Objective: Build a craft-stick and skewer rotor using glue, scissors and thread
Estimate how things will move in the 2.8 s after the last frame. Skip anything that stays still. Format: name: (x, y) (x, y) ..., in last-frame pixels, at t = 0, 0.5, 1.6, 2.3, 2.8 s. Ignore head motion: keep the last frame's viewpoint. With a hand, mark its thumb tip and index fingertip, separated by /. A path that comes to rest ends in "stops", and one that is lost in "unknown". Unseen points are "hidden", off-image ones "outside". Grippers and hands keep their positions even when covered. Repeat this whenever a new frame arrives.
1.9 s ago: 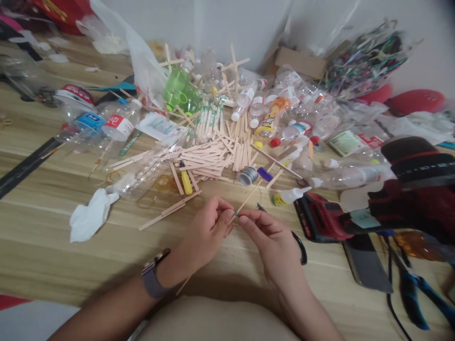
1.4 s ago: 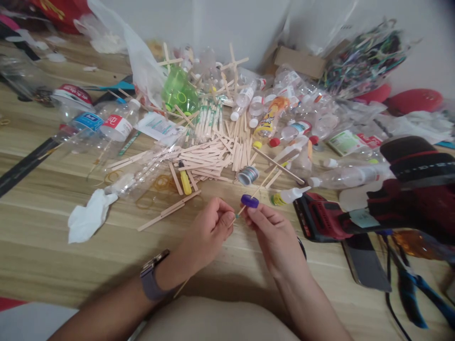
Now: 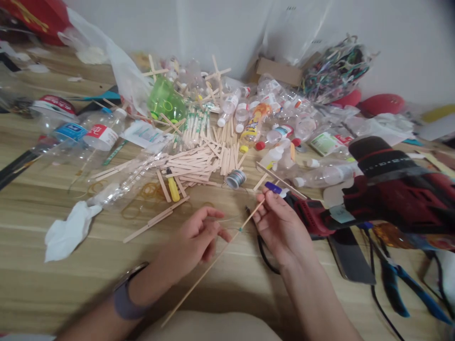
skewer rotor with purple cap and craft-stick blades: (259, 207) (265, 213) (258, 214) (286, 183) (293, 168)
clear unlabeled plastic bottle: (129, 183) (129, 183) (129, 183) (129, 210) (125, 240)
thin length of thread: (229, 224) (220, 239) (216, 237) (224, 221) (228, 211)
left hand: (224, 221)/(223, 222) (205, 225)/(198, 237) (145, 185)/(148, 181) (110, 234)/(114, 198) (90, 280)/(113, 226)
right hand: (264, 193)/(264, 191) (273, 198)/(271, 194) (269, 201)/(265, 197) (304, 170)/(293, 167) (310, 151)/(310, 155)

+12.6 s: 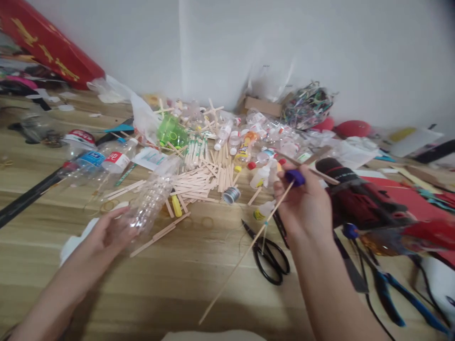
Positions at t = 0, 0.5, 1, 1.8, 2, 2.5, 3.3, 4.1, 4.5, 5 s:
skewer rotor with purple cap and craft-stick blades: (282, 198) (255, 208) (250, 212) (234, 209) (232, 213) (226, 203) (251, 202) (241, 210) (242, 229) (242, 229)
gray thread spool: (231, 195) (231, 195) (231, 195) (231, 195) (231, 195) (231, 195) (231, 195) (231, 195) (226, 195) (216, 175)
thin length of thread: hidden hidden hidden hidden hidden (224, 239) (235, 235) (225, 243) (226, 247) (215, 243)
left hand: (139, 221)/(131, 208) (194, 223)/(196, 211) (243, 238)/(240, 252) (233, 233)/(227, 248) (232, 233)/(225, 248) (226, 225)/(221, 238) (226, 227)/(225, 237) (218, 261)/(218, 272) (218, 267)/(218, 277) (220, 268)/(218, 279)
right hand: (301, 160)/(298, 167) (268, 170)/(266, 177) (257, 175)/(257, 182) (238, 187)/(241, 191) (231, 193)/(235, 196) (238, 213)/(239, 217) (237, 239)/(231, 251) (240, 234)/(240, 240) (220, 192)/(222, 185) (214, 179)/(216, 174)

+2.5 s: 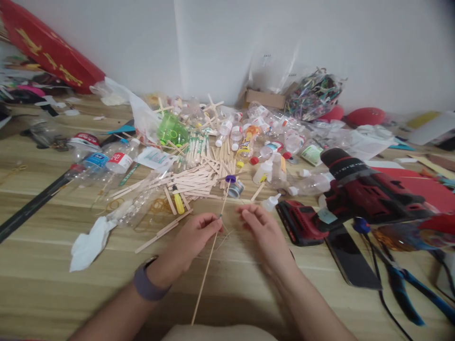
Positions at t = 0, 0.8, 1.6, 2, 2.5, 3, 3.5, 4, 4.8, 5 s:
skewer rotor with purple cap and craft-stick blades: (225, 199) (251, 197) (242, 206) (243, 225) (243, 225) (235, 220) (248, 222) (252, 223) stops
gray thread spool: (235, 189) (235, 189) (235, 189) (227, 191) (216, 172) (220, 174) (220, 174) (220, 174) (208, 208) (212, 216)
thin length of thread: (225, 235) (235, 231) (226, 239) (228, 243) (216, 239) (225, 251) (222, 232) (224, 249) (236, 255) (237, 258)
left hand: (225, 221)/(222, 234) (226, 223)/(226, 233) (219, 257)/(220, 267) (219, 263)/(220, 272) (222, 264)/(220, 274) (209, 253)/(209, 262) (191, 228)/(190, 235) (217, 249)/(218, 257) (207, 246)/(209, 254) (207, 249)/(209, 260)
right hand: (238, 209)/(239, 213) (238, 234)/(233, 247) (241, 230)/(241, 236) (221, 189)/(223, 181) (214, 175)/(216, 170) (244, 245)/(237, 255) (262, 233)/(255, 238) (230, 263)/(219, 240) (280, 256)/(270, 244) (282, 256)/(275, 243)

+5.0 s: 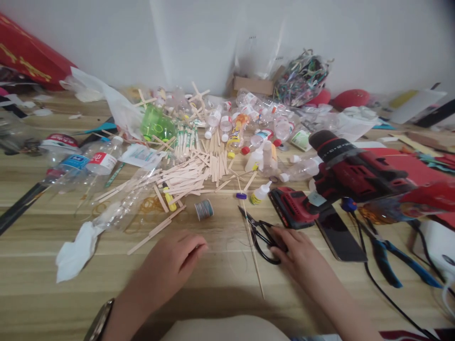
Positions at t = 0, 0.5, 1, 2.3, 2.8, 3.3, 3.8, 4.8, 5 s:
gray thread spool: (204, 209) (203, 209) (194, 198) stops
black scissors: (264, 237) (282, 252) (275, 281) (264, 264) (255, 252) (263, 280) (260, 273) (307, 259) (301, 263)
thin length of thread: (231, 248) (232, 249) (233, 247) (232, 260) (230, 251) (247, 234) (253, 234) (250, 245) (247, 263)
left hand: (201, 243)/(203, 253) (207, 237)/(208, 247) (213, 236)/(215, 245) (214, 262)/(217, 271) (217, 239)/(220, 253) (217, 226)/(221, 239) (226, 243)/(225, 259) (193, 281)/(225, 282) (224, 286)/(238, 315)
right hand: (276, 241)/(269, 229) (289, 259)/(282, 239) (269, 287)/(264, 260) (240, 253)/(248, 243) (236, 245)/(239, 235) (295, 286)/(229, 274) (283, 266)/(219, 270) (310, 261)/(304, 239) (280, 254)/(268, 229)

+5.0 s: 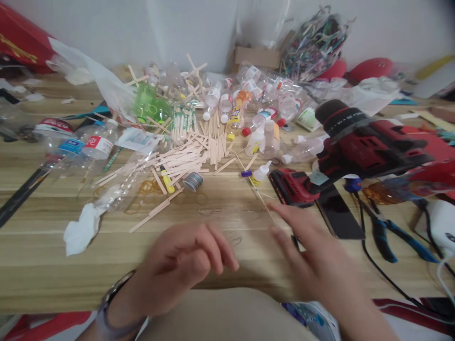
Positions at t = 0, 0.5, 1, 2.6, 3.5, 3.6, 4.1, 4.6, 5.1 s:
clear unlabeled plastic bottle: (129, 183) (129, 183) (147, 183) (208, 215) (208, 226) (205, 227) (207, 227) (205, 230) (202, 229)
thin length of thread: (236, 237) (238, 211) (240, 201) hidden (231, 197) (226, 199) (205, 220) (212, 221) (214, 225)
left hand: (210, 257)/(226, 283) (142, 185)/(147, 193) (160, 167)/(150, 150) (193, 189)/(200, 183) (189, 181)/(210, 183) (181, 180)/(209, 183) (191, 184)/(215, 190) (193, 190)/(214, 192) (181, 185)/(210, 185)
right hand: (275, 231)/(264, 209) (253, 215)/(246, 212) (249, 201)/(241, 200) unknown

